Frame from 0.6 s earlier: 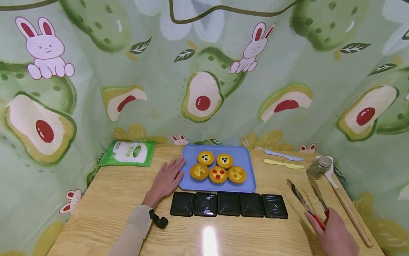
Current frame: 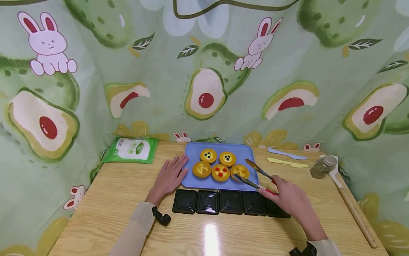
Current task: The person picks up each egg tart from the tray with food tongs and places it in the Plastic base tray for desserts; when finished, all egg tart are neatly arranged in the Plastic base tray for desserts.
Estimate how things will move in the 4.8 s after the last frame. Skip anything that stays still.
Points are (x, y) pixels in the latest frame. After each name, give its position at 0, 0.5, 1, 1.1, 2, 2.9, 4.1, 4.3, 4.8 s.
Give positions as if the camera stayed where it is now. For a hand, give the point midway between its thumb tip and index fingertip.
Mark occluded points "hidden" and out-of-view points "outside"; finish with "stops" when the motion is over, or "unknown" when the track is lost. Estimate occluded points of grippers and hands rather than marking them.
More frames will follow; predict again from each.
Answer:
red-handled metal food tongs: (265, 182) (263, 185) (263, 186) (263, 185) (266, 180) (233, 182) (212, 203) (212, 203) (213, 200)
egg tart with yellow fruit pieces: (240, 173) (240, 173) (240, 172) (240, 173) (241, 167) (208, 172) (184, 197) stops
right hand: (264, 185) (262, 186) (262, 188) (262, 188) (265, 185) (234, 186) (212, 202) (211, 202) (212, 199)

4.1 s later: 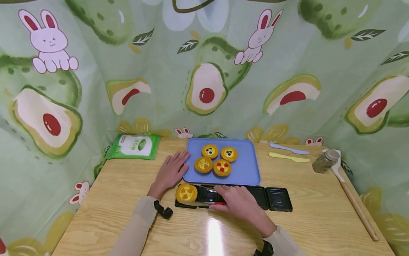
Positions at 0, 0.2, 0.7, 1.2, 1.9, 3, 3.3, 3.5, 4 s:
red-handled metal food tongs: (213, 198) (213, 198) (215, 194) (218, 190) (235, 178) (247, 175) stops
right hand: (213, 197) (213, 197) (214, 194) (218, 190) (235, 182) (247, 180) stops

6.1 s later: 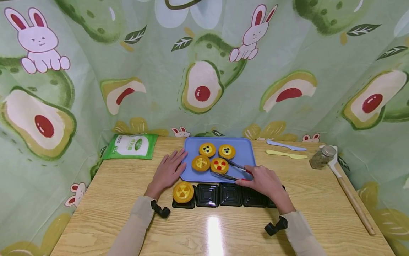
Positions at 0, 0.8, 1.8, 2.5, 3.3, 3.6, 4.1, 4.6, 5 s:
red-handled metal food tongs: (242, 176) (242, 175) (243, 174) (242, 175) (239, 186) (238, 188) (234, 195) stops
egg tart with red berries: (219, 166) (219, 167) (220, 165) (217, 166) (213, 179) (211, 183) (208, 190) stops
right hand: (243, 179) (242, 179) (243, 178) (244, 180) (239, 188) (238, 192) (233, 196) stops

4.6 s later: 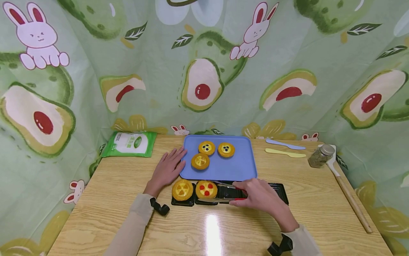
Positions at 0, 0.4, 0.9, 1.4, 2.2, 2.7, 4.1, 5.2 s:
red-handled metal food tongs: (233, 193) (232, 194) (232, 194) (233, 193) (237, 186) (238, 182) (233, 171) (222, 167)
right hand: (232, 195) (232, 195) (231, 194) (231, 193) (237, 191) (239, 186) (234, 176) (223, 172)

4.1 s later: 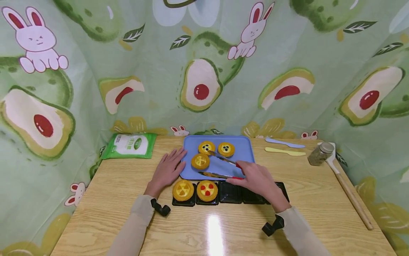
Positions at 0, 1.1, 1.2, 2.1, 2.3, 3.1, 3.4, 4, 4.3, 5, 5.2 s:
red-handled metal food tongs: (233, 171) (222, 167) (222, 167) (224, 167) (227, 167) (240, 172) (245, 177) (256, 192) (257, 197) (256, 196) (258, 192)
egg tart with yellow fruit pieces: (201, 162) (201, 162) (201, 163) (201, 163) (204, 161) (216, 166) (220, 170) (229, 185) (231, 189) stops
right hand: (234, 176) (223, 171) (222, 171) (224, 172) (228, 172) (243, 178) (247, 183) (256, 198) (256, 201) (257, 201) (257, 197)

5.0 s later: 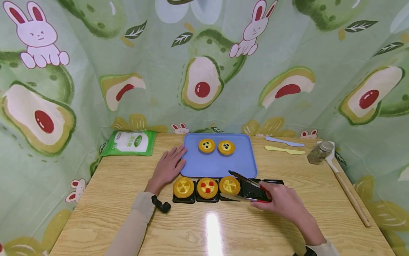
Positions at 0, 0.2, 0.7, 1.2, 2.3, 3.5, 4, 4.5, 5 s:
red-handled metal food tongs: (256, 193) (258, 190) (258, 178) (254, 166) (246, 158) stops
right hand: (257, 199) (257, 195) (259, 184) (252, 169) (245, 162) (245, 161) (245, 162) stops

